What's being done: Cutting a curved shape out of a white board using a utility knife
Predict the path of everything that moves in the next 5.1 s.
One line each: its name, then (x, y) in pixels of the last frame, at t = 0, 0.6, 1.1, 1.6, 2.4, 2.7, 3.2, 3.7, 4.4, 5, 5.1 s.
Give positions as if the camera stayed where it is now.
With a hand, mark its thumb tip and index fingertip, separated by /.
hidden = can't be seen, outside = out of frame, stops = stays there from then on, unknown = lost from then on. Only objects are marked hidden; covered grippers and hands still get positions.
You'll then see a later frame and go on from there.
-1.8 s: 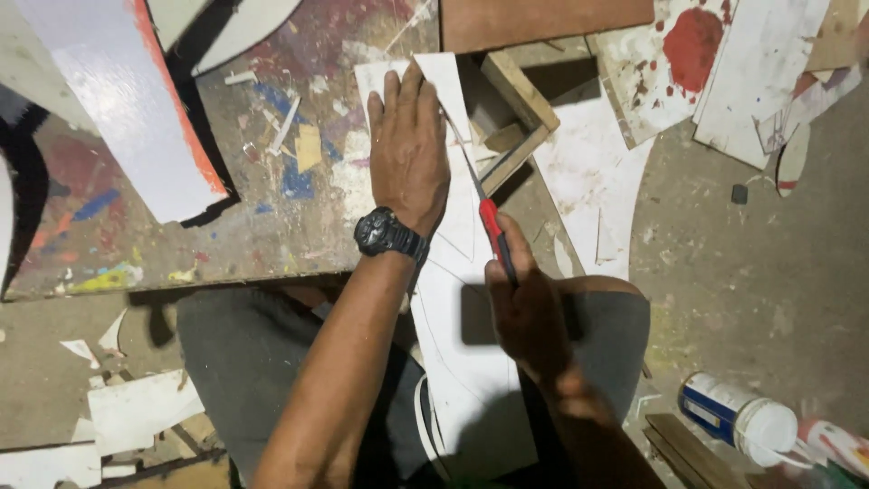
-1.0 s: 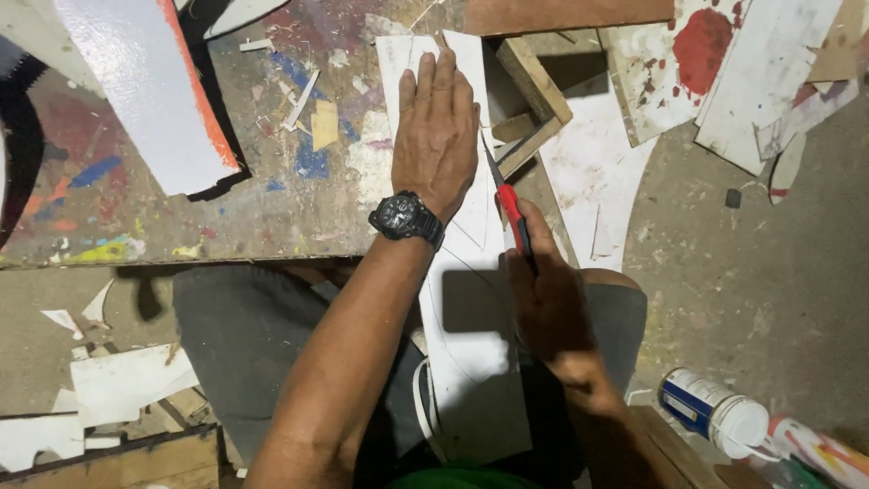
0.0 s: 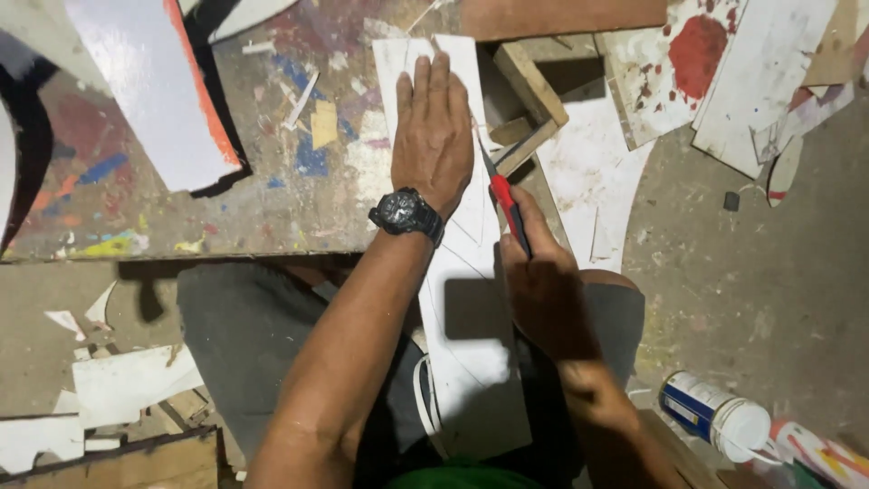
red and black handled knife: (501, 189) (518, 231) (501, 215) (532, 273) (514, 224) (494, 189) (542, 289) (523, 257) (506, 210) (504, 208) (504, 215)
left hand: (435, 121)/(454, 81) (434, 120)/(453, 81) (431, 125)/(453, 84) (454, 113)/(456, 79) (441, 120)/(457, 85) (443, 120)/(457, 84) (443, 122)/(458, 86) (436, 129)/(462, 89) (464, 119)/(463, 88) (471, 135)/(474, 96) (473, 135)/(474, 95)
right hand: (512, 244)/(516, 192) (534, 278)/(538, 227) (513, 262)/(514, 213) (574, 361)/(549, 322) (522, 273)/(528, 224) (503, 235)/(501, 185) (546, 358)/(547, 339) (533, 307)/(544, 255) (514, 262)/(514, 210) stops

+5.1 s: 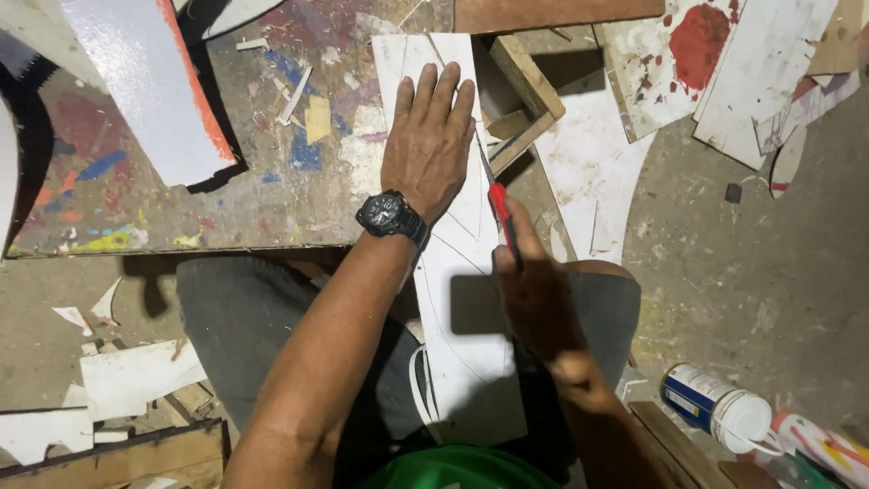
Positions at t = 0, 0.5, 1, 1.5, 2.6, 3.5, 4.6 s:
red and black handled knife: (497, 198) (499, 196) (538, 284) (507, 221) (480, 174) (486, 181) (503, 222)
left hand: (468, 120)/(469, 79) (458, 122)/(470, 80) (450, 125)/(468, 82) (439, 130)/(463, 80) (452, 134)/(457, 92) (441, 142)/(463, 94) (437, 144)/(463, 92)
right hand: (506, 247)/(510, 193) (508, 245)/(512, 192) (553, 356)/(552, 330) (518, 303)/(525, 266) (479, 226)/(488, 177) (492, 228)/(493, 175) (509, 271)/(518, 223)

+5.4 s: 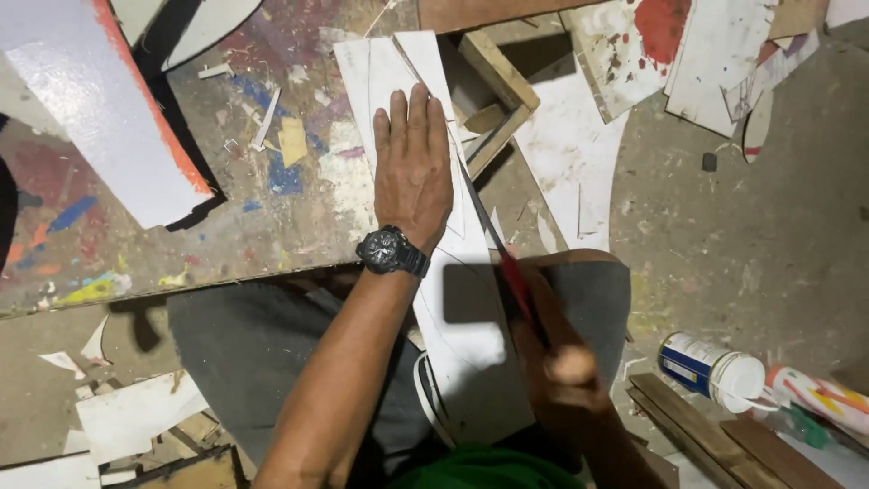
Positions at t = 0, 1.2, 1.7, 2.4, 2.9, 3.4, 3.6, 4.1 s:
red and black handled knife: (511, 269) (484, 219) (477, 207) (475, 210) (522, 283) (474, 200) stops
long white board with pencil lines: (441, 239) (448, 258) (444, 240) (436, 229) stops
left hand: (410, 150)/(433, 95) (428, 134)/(417, 133) (414, 123)/(429, 113) (409, 128)/(435, 116) (416, 127)/(442, 112) (419, 132)/(442, 117) stops
right hand: (523, 333)/(526, 265) (490, 256)/(486, 202) (488, 255)/(490, 199) (483, 258)/(487, 210) (546, 362)/(532, 352) (484, 249)/(489, 196) stops

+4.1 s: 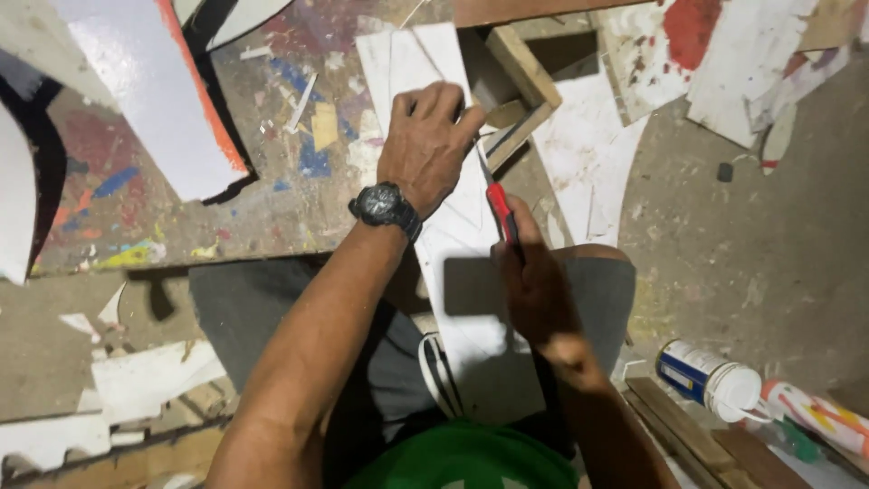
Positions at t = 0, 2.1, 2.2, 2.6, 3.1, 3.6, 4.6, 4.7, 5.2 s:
red and black handled knife: (497, 200) (526, 272) (539, 298) (504, 211) (507, 209) (506, 220) (516, 249) (531, 283) (507, 221)
left hand: (445, 136)/(474, 117) (452, 132)/(479, 117) (448, 131)/(478, 115) (483, 132)/(473, 129) (453, 131)/(479, 115) stops
right hand: (503, 247)/(507, 199) (568, 335)/(537, 299) (552, 372)/(546, 349) (504, 248)/(509, 198) (513, 249)/(516, 201) (515, 265)/(520, 228) (529, 297)/(524, 262) (540, 342)/(534, 292) (513, 266)/(523, 217)

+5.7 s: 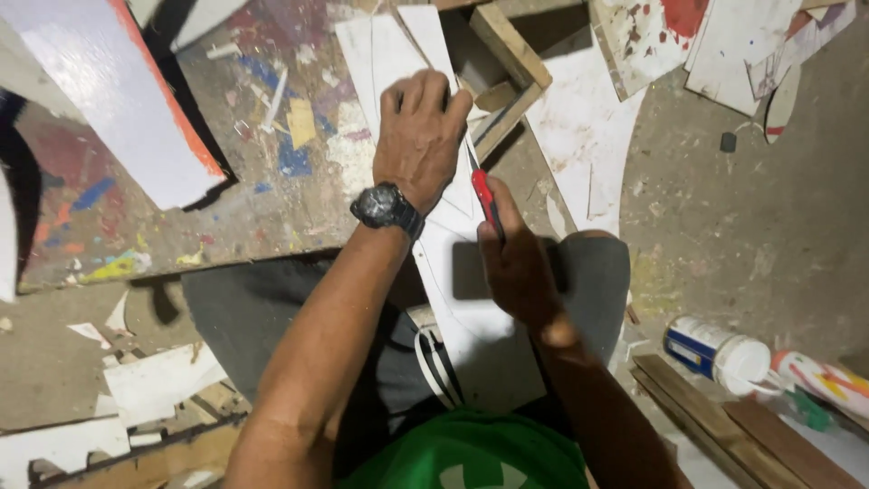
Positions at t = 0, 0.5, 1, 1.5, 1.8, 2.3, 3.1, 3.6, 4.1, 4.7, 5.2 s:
red and black handled knife: (481, 185) (517, 278) (492, 221) (488, 220) (493, 217) (488, 209) (482, 188) (485, 201) (483, 193) (480, 199) (516, 277)
right hand: (487, 231)/(489, 181) (526, 331)/(528, 277) (498, 264)/(500, 214) (489, 270)/(506, 223) (499, 262)/(515, 221) (501, 251)/(497, 208) (492, 232)/(495, 184) (493, 240)/(495, 190) (490, 237)/(490, 191) (491, 227)/(490, 194) (526, 338)/(527, 282)

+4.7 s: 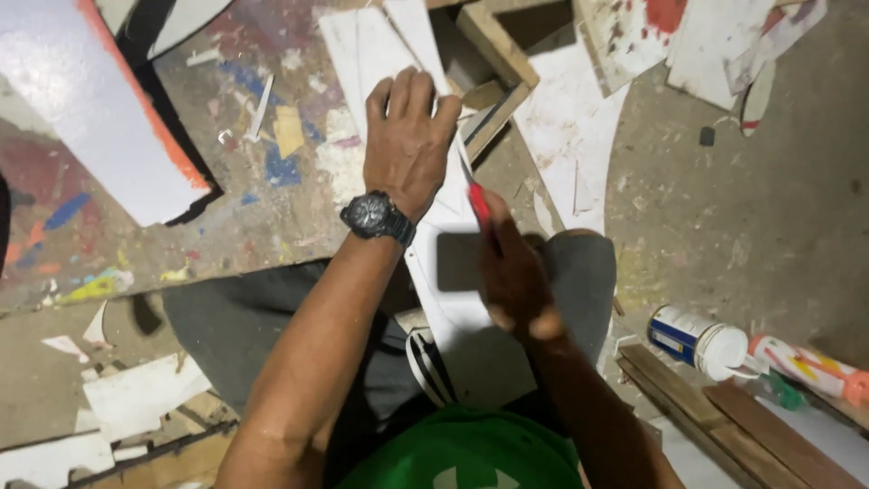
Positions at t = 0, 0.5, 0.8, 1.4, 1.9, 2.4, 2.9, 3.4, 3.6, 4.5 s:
red and black handled knife: (478, 200) (515, 279) (478, 193) (499, 256) (481, 206) (471, 197) (476, 199) (473, 202) (469, 199) (506, 273)
left hand: (431, 122)/(450, 102) (422, 120)/(447, 102) (428, 122)/(447, 106) (428, 118)/(444, 104) (429, 122)/(445, 108) (409, 118)/(434, 92) (413, 116)/(438, 93) (414, 115)/(438, 93) (417, 111)/(439, 92) (414, 112)/(436, 86)
right hand: (490, 228)/(488, 194) (527, 340)/(527, 283) (486, 243)/(494, 195) (511, 314)/(511, 259) (483, 248)/(488, 198) (475, 242)/(483, 191) (486, 248)/(499, 199) (481, 240)/(487, 193) (476, 234)/(479, 190) (522, 334)/(521, 289)

